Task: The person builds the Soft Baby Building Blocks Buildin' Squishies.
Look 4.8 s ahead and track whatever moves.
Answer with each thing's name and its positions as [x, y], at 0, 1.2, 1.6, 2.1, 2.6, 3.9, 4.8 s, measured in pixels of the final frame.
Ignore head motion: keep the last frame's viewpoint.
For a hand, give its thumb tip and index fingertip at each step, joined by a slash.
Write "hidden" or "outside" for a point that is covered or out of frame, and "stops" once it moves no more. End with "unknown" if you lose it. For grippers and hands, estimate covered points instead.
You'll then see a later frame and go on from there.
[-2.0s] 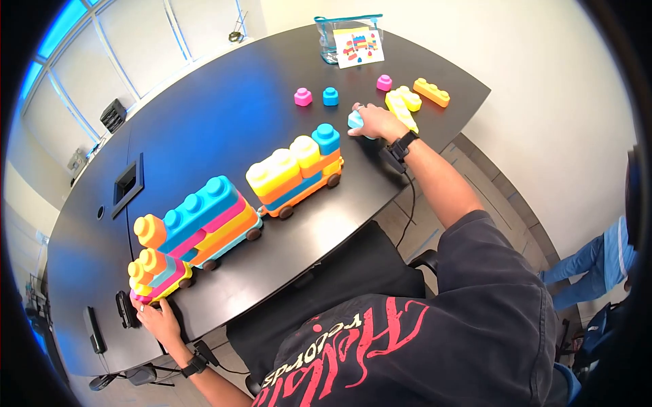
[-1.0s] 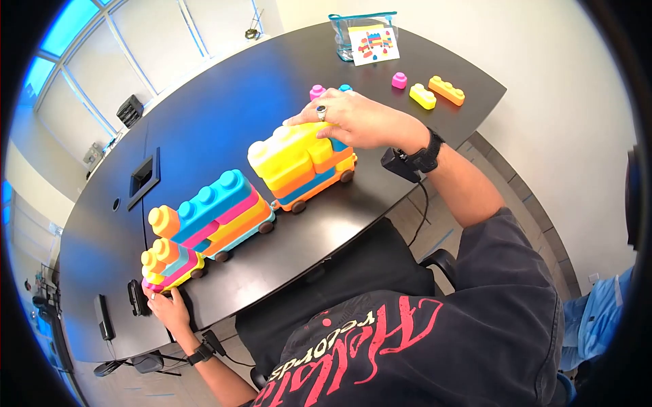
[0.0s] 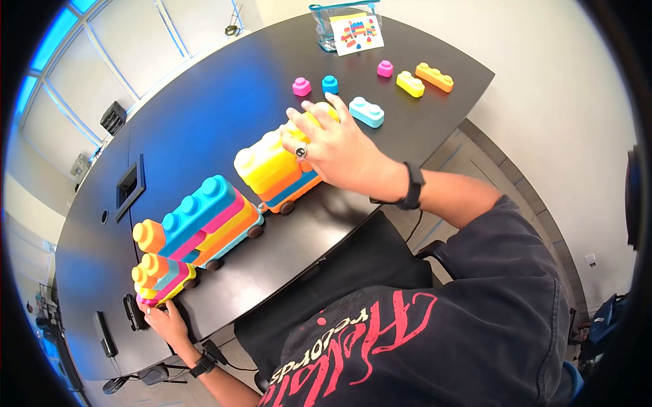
light blue two-stud block: [367, 112] [272, 131] [282, 127] stops
small blue block: [329, 84] [329, 84] [329, 84] [317, 64] [320, 96] [319, 104] [319, 104]
small pink block: [384, 68] [384, 68] [384, 68] [384, 68] [384, 68] [396, 48] [400, 72]
right hand: [306, 145]/[290, 124] [290, 126]/[261, 110] [302, 62]/[281, 50] [319, 68]/[315, 57] [331, 100]/[305, 80] [392, 47]/[397, 43] [393, 75]/[392, 58]

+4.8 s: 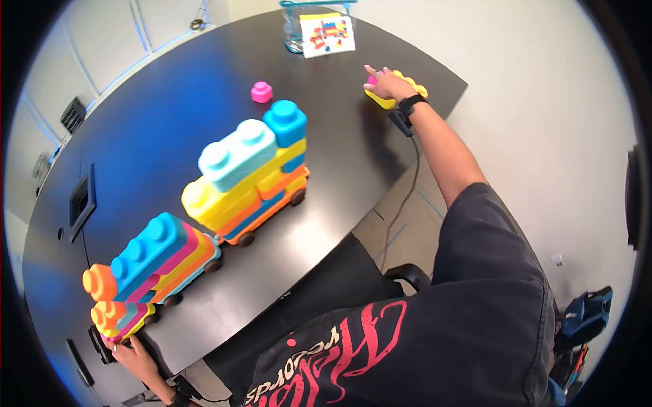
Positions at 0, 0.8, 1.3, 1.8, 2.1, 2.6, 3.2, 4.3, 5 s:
toy block train: [178, 256] [178, 256] [178, 256] [178, 256] [178, 256] [178, 256] [178, 256] [178, 256] [157, 233]
small blue block: [285, 122] [285, 122] [285, 122] [284, 113] [289, 108] [338, 73] [364, 112] stops
small pink block: [262, 93] [343, 88] [346, 92] [346, 92] [346, 92] [346, 92] [340, 63] [285, 122] [295, 148]
small pink block: [373, 80] [387, 78] stops
left hand: [127, 333]/[102, 328] [128, 333]/[101, 326] [127, 331]/[101, 326] [128, 331]/[100, 325] [129, 333]/[100, 327] [128, 331]/[105, 325] [128, 335]/[102, 328] [129, 333]/[102, 327] [131, 329]/[116, 332]
right hand: [364, 83]/[365, 64] [343, 88]/[347, 80] [369, 94]/[373, 77] [293, 134]/[273, 77] [287, 143]/[273, 108] [326, 86]/[341, 65] [338, 71]/[333, 57] [287, 151]/[262, 97] [281, 197]/[286, 156]

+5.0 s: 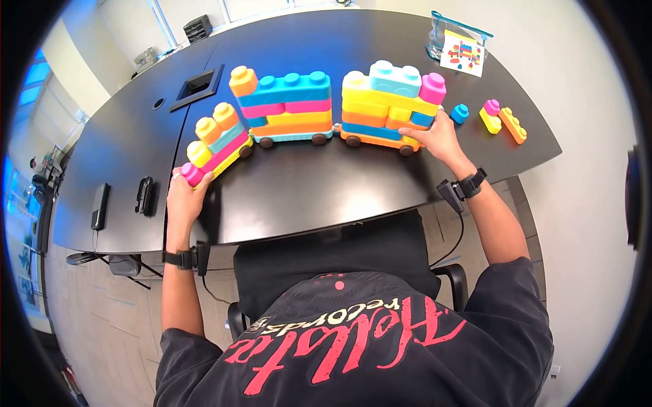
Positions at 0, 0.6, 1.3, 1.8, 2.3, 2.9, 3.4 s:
small pink block: [432, 89] [444, 107] stops
black stapler: [146, 196] [146, 196] [146, 196] [146, 196] [146, 196] [135, 248] [134, 240]
left hand: [210, 171]/[189, 170] [217, 171]/[196, 162] [230, 285]/[203, 252] [230, 285]/[203, 256] [231, 287]/[200, 257] [133, 249]/[112, 244] [136, 252]/[119, 234]
right hand: [402, 128]/[414, 107] [407, 155]/[434, 124] [432, 253]/[452, 199] [431, 251]/[455, 202] [429, 242]/[451, 196] [427, 240]/[452, 196] [428, 248]/[451, 201]

